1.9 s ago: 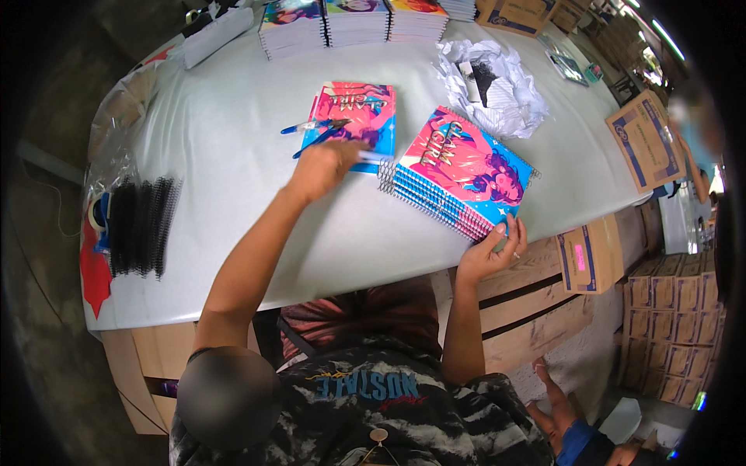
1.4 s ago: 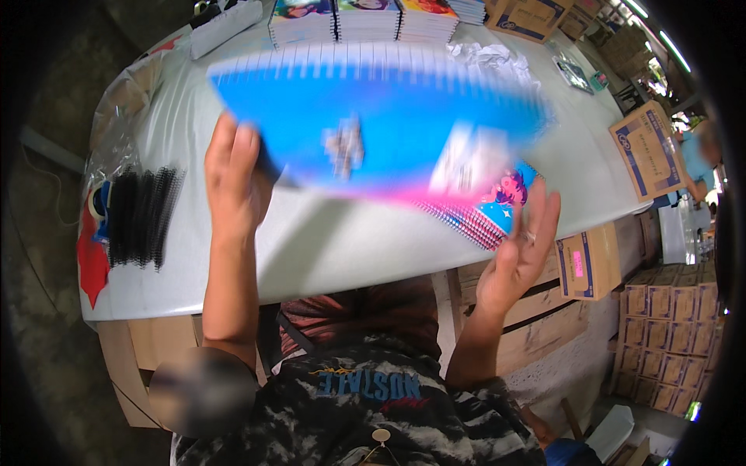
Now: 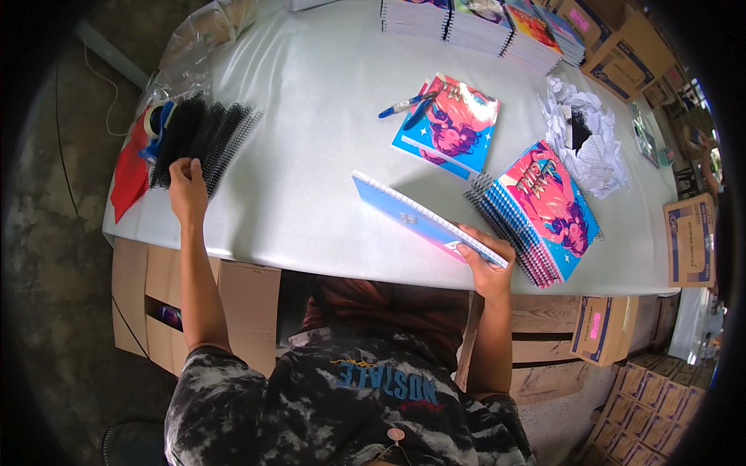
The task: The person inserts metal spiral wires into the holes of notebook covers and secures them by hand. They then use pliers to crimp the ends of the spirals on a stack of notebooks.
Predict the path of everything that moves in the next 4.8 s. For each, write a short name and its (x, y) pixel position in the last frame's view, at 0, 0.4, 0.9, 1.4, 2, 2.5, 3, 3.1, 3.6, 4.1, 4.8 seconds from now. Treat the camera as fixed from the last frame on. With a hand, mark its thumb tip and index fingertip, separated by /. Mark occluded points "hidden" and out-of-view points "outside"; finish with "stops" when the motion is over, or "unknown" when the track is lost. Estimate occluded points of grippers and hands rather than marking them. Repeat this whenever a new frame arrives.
pink and blue Glam Girl notebook: (424, 221) (440, 206) (440, 203) (438, 209) (428, 217) (424, 224) (402, 243) (403, 239) (382, 253) (399, 252) (393, 240)
black spiral wire: (216, 157) (293, 139) (367, 155) (334, 117) (346, 146) (345, 156) (307, 154) (313, 152) (303, 186) (324, 183) (350, 196)
left hand: (196, 159)/(188, 160) (296, 149)/(299, 142) (367, 149)/(356, 174) (370, 161)/(377, 140) (365, 167)/(373, 150) (358, 181)/(372, 160) (357, 220)/(302, 119) (365, 251)/(336, 164) (345, 262)/(311, 168) (377, 305)/(376, 241) (391, 314)/(394, 244)
right hand: (459, 246)/(457, 228) (472, 230)/(475, 210) (471, 229)/(473, 209) (471, 232)/(471, 213) (457, 241)/(454, 220) (450, 245)/(446, 225) (426, 265)/(429, 242) (424, 265)/(430, 241) (407, 280)/(412, 257) (414, 281)/(423, 254) (409, 276)/(420, 250)

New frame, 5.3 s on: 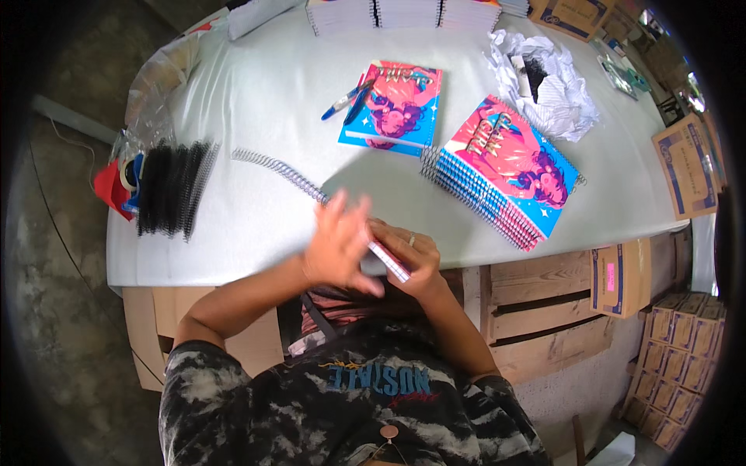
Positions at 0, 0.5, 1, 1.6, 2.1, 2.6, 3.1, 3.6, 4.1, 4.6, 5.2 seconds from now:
pink and blue Glam Girl notebook: (367, 242) (335, 218) (352, 224) (339, 254) (350, 249) (364, 249) (545, 134) (514, 161) stops
pink and blue Glam Girl notebook: (395, 104) (395, 104) (395, 104) (395, 104) (395, 104) (395, 104) (395, 104) (404, 102) (403, 57) (366, 213) (361, 213)
black spiral wire: (303, 183) (310, 205) (332, 199) (361, 214) (378, 232) (394, 236) (523, 176) (486, 186) stops
left hand: (379, 295)/(366, 236) (387, 296)/(359, 235) (391, 302)/(375, 239) (318, 212)/(325, 204) (322, 227)/(330, 217) (348, 224)/(350, 212) (484, 111)/(468, 96) (400, 125)/(407, 111) (376, 74)/(377, 65) (282, 220)/(290, 198) (291, 223)/(289, 202)
right hand: (372, 256)/(371, 228) (361, 255)/(357, 226) (365, 245)/(362, 213) (348, 218)/(347, 210) (351, 230)/(364, 219) (368, 233)/(380, 219) (559, 219)/(576, 225) (541, 235)/(567, 229) (498, 198)/(526, 178) (422, 225)/(431, 198) (392, 233)/(392, 211)

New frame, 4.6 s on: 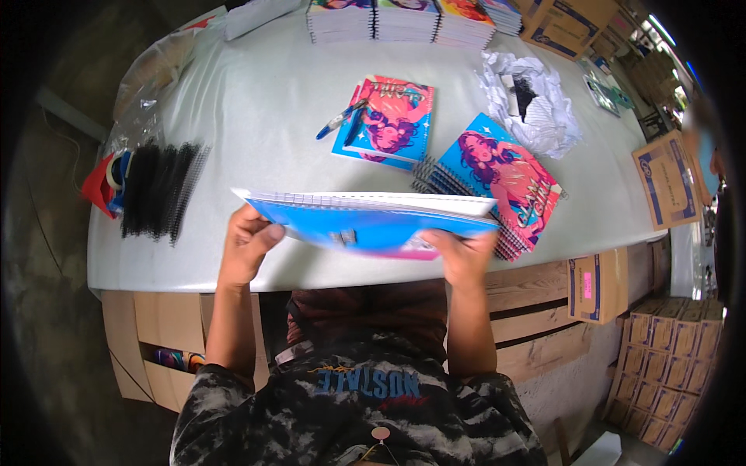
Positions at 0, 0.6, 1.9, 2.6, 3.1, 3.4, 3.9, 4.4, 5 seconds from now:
pink and blue Glam Girl notebook: (367, 224) (353, 223) (348, 206) (350, 207) (353, 212) (353, 217) (350, 224) (346, 228) (326, 255)
black spiral wire: hidden hidden (183, 184) (278, 164) (245, 174) (239, 175) (244, 171) (246, 176) (215, 205)
left hand: (280, 228)/(288, 207) (282, 232)/(281, 210) (123, 191)/(133, 170) (275, 164)/(276, 172) (276, 186)/(279, 158) (281, 188)/(278, 168) (283, 186)/(274, 176) (272, 201)/(280, 174) (288, 249)/(219, 180)
right hand: (419, 236)/(428, 211) (384, 243)/(385, 222) (393, 220)/(391, 198) (394, 219)/(390, 201) (394, 228)/(387, 210) (392, 235)/(383, 217) (388, 239)/(377, 221) (382, 243)/(374, 223) (359, 272)/(355, 248)

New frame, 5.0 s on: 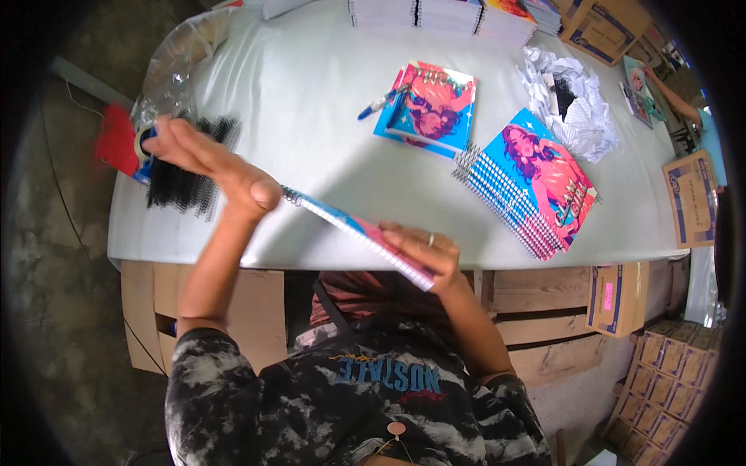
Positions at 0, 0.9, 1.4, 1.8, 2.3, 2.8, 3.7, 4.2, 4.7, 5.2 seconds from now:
pink and blue Glam Girl notebook: (364, 236) (365, 244) (389, 237) (397, 219) (401, 223) (385, 236) (391, 268) (382, 254) (442, 248) (558, 175)
black spiral wire: (251, 177) (281, 198) (312, 185) (338, 176) (354, 172) (333, 192) (431, 230) (425, 227) (471, 240) (583, 155)
left hand: (323, 229)/(257, 151) (331, 261)/(275, 178) (366, 301)/(358, 229) (396, 240)/(385, 196) (392, 306)/(395, 224) (393, 294)/(408, 209) (364, 219)/(373, 210) (372, 221)/(385, 205) (411, 233)/(417, 209) (507, 123)/(497, 108)
right hand: (394, 258)/(392, 232) (392, 267)/(390, 244) (404, 251)/(403, 227) (404, 235)/(399, 211) (400, 245)/(398, 211) (382, 254)/(379, 218) (401, 226)/(399, 222) (396, 232)/(406, 223) (443, 242)/(460, 232) (584, 238)/(590, 221)

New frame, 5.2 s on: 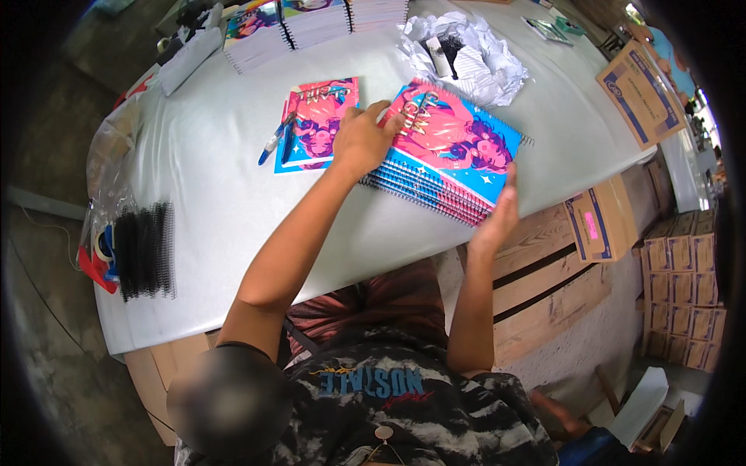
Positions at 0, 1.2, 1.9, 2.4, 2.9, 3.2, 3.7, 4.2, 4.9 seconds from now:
pink and blue Glam Girl notebook: (452, 140) (437, 143) stops
pink and blue Glam Girl notebook: (319, 121) (284, 69) (311, 230) (297, 239) (292, 237) (297, 220) (301, 216) (301, 222) (303, 229)
black spiral wire: (476, 107) (454, 106) (454, 106) hidden hidden hidden hidden hidden hidden
black spiral wire: hidden hidden hidden hidden (179, 243) (214, 224) (223, 222) (209, 241) (200, 215)
left hand: (391, 109)/(379, 98) (234, 90)/(251, 83) (277, 249)/(270, 229) (247, 256)/(238, 237) (179, 276)/(169, 274) (179, 253)/(188, 238) (221, 213)/(230, 226) (218, 203)/(220, 212) (231, 228)/(224, 208)
right hand: (517, 192)/(521, 170) (442, 186)/(476, 155) (345, 240)/(347, 222) (343, 241)/(334, 224) (340, 237)/(329, 218) (344, 222)/(334, 204) (346, 220)/(339, 199) (348, 222)/(335, 206) (346, 236)/(335, 221)

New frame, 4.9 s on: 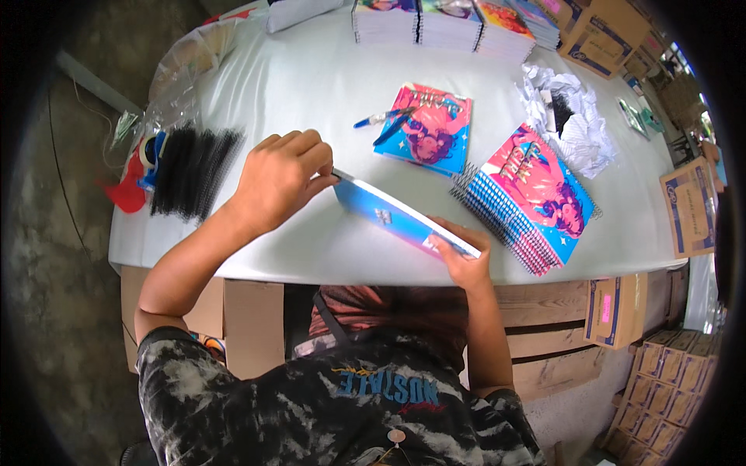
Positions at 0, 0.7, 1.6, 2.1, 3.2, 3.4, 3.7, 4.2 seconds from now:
pink and blue Glam Girl notebook: (402, 218) (399, 223) (402, 219) (398, 219) (382, 247) (377, 259) (380, 254) (379, 250)
black spiral wire: (297, 161) (287, 175) (287, 165) (295, 158) (285, 186) (281, 188) (289, 196) (293, 183)
left hand: (327, 187)/(327, 165) (328, 187)/(332, 169) (334, 182)/(338, 163) (333, 181)/(333, 168) (337, 239)/(277, 157) (342, 254)/(273, 167) (357, 275)/(310, 196) (373, 295)/(351, 216)
right hand: (432, 239)/(428, 221) (432, 243)/(426, 224) (434, 240)/(430, 222) (433, 242)/(426, 224) (404, 268)/(407, 246) (400, 274)/(401, 252) (403, 271)/(403, 252) (410, 263)/(406, 247)

